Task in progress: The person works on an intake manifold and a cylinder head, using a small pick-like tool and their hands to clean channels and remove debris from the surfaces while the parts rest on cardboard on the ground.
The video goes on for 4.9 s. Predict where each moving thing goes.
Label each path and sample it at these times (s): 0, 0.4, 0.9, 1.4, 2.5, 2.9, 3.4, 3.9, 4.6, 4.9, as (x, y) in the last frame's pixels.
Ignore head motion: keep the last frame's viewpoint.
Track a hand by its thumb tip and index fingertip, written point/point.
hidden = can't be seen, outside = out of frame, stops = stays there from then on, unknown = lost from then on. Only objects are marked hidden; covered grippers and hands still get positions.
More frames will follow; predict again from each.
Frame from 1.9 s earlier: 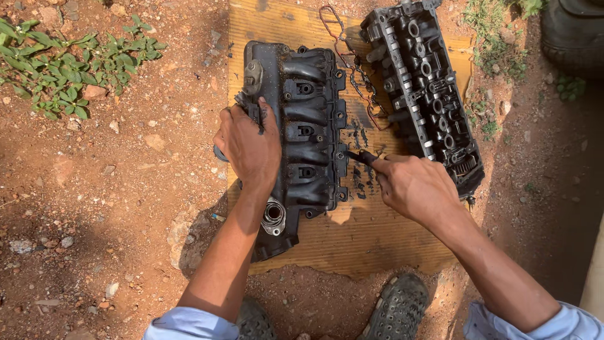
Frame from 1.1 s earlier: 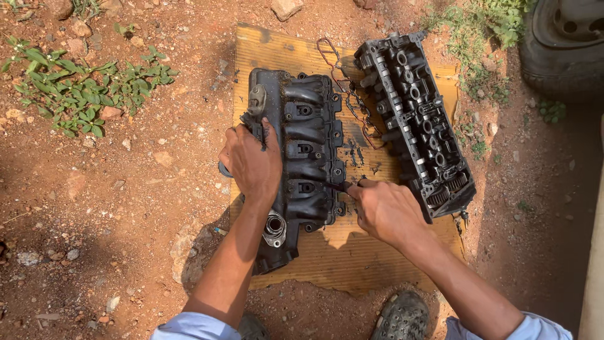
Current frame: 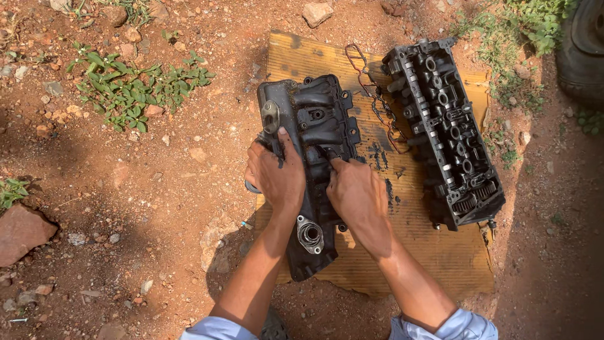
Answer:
yellow-handled cleaning tool with metal pick: (333, 160) (328, 161) (321, 138) (358, 120) (337, 105) (366, 92) (353, 91) (344, 88) (389, 47) (392, 51)
right hand: (333, 173)/(332, 169) (334, 175)/(332, 164) (325, 155)/(325, 148) (354, 134)/(351, 122) (340, 118)/(334, 106) (370, 106)/(363, 99) (359, 100)/(353, 97) (359, 98)/(355, 94) (357, 77)/(364, 81) (356, 71)/(361, 81)

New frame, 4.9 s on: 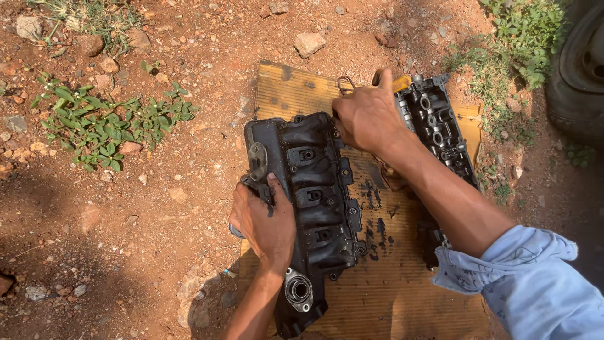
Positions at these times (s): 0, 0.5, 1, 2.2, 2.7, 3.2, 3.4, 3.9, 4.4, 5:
black intake manifold: (300, 215) (297, 210) (298, 213) (296, 214) (286, 211) (289, 214) (286, 210) (289, 211) stops
yellow-handled cleaning tool with metal pick: (379, 95) (377, 132) (361, 150) (370, 199) (375, 207) (384, 238) (372, 235) (369, 240) (339, 241) (330, 231)
left hand: (273, 178)/(260, 184) (270, 174)/(253, 179) (271, 175)/(257, 183) (274, 175)/(260, 179) (259, 179)/(241, 185) (258, 179)/(240, 184) (256, 179)/(241, 184) (266, 175)/(244, 187) (269, 178)/(245, 189) (257, 180)/(243, 189)
right hand: (344, 115)/(349, 124) (338, 127)/(335, 119) (322, 134)/(321, 118) (369, 188)/(364, 170) (384, 219)/(392, 211) (401, 256)/(380, 243) (379, 255)/(370, 234) (376, 263)/(372, 246) (344, 261)/(338, 244) (332, 240)/(325, 227)

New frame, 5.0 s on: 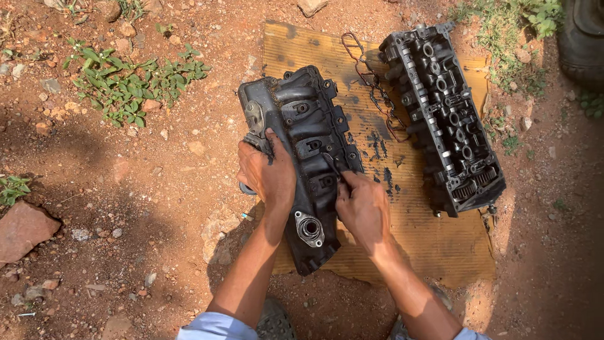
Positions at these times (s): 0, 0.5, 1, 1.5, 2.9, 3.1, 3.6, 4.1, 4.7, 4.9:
yellow-handled cleaning tool with metal pick: (341, 177) (318, 169) (311, 156) (322, 152) (333, 100) (305, 104) (342, 106) (398, 112) (388, 95) (387, 95)
left hand: (272, 129)/(258, 140) (277, 132)/(250, 140) (273, 131)/(265, 142) (271, 131)/(261, 140) (283, 131)/(264, 140) (282, 131)/(263, 138) (277, 130)/(268, 139) (325, 159)/(281, 131) (328, 164)/(284, 135) (326, 167)/(283, 134)
right hand: (343, 184)/(336, 173) (321, 193)/(319, 178) (318, 178)/(314, 160) (330, 172)/(320, 153) (336, 107)/(330, 94) (316, 116)/(306, 100) (342, 113)/(335, 99) (364, 117)/(369, 113) (357, 116)/(362, 119) (355, 125)/(362, 118)

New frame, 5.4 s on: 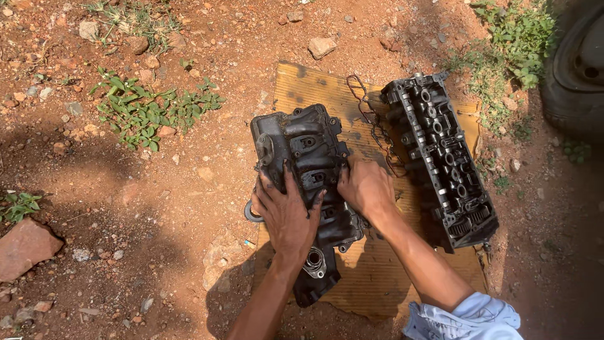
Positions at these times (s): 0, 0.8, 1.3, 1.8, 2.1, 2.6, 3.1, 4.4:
yellow-handled cleaning tool with metal pick: (346, 165) (336, 155) (360, 167) (368, 160) (367, 149) (334, 145) (333, 144) (390, 169)
right hand: (344, 168)/(349, 166) (335, 166)/(334, 161) (332, 157)/(332, 152) (334, 160)/(328, 151) (333, 161)/(326, 150) (339, 161)/(332, 149) (332, 157)/(330, 148) (352, 177)/(354, 177)

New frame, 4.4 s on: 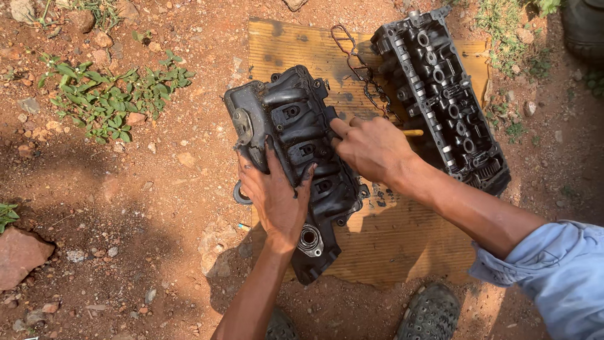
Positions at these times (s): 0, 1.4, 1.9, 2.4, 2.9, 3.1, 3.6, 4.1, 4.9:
black intake manifold: (293, 169) (295, 171) (288, 164) (286, 163) (363, 101) (385, 115) (365, 166) (363, 157) (357, 135)
yellow-handled cleaning tool with metal pick: (387, 134) (383, 103) (384, 108) (357, 154) (442, 113) (430, 113) (396, 130) (406, 150) (405, 173)
left hand: (314, 167)/(264, 140) (311, 166)/(260, 139) (304, 162)/(253, 135) (294, 102)/(277, 59) (338, 92)/outside (370, 118)/(334, 50) (352, 193)/(317, 146) (358, 202)/(320, 149) (359, 211)/(319, 133)
right hand: (344, 147)/(347, 146) (336, 107)/(340, 105) (345, 113)/(350, 107) (352, 157)/(347, 147) (439, 109)/(431, 111) (420, 121)/(412, 117) (363, 125)/(362, 116) (356, 145)/(360, 140) (357, 175)/(360, 167)

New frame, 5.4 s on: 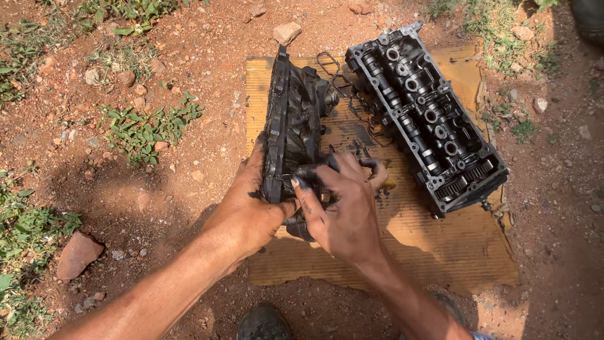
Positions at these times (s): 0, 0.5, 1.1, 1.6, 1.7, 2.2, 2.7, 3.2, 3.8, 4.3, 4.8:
black intake manifold: (293, 142) (295, 143) (297, 149) (303, 158) (304, 156) (300, 139) (296, 137) (299, 137) (293, 125) (291, 104) (296, 97)
yellow-handled cleaning tool with metal pick: (343, 180) (337, 166) (340, 180) (343, 92) (344, 84) (338, 88) (345, 126) (345, 126) (336, 120) (336, 128) (320, 135)
left hand: (303, 202)/(278, 136) (308, 210)/(277, 133) (305, 209)/(269, 139) (296, 193)/(265, 146) (298, 194)/(268, 145) (297, 180)/(264, 136) (294, 173)/(259, 135) (294, 170)/(261, 131) (304, 166)/(275, 128) (276, 119)/(257, 122) (268, 123)/(264, 137)
right hand: (299, 189)/(299, 179) (300, 168)/(302, 166) (306, 195)/(306, 188) (307, 84)/(313, 75) (305, 83)/(315, 69) (301, 100)/(310, 96) (298, 132)/(303, 124) (295, 134)/(300, 128) (297, 131)/(300, 123) (296, 146)/(297, 126) (294, 158)/(296, 147)

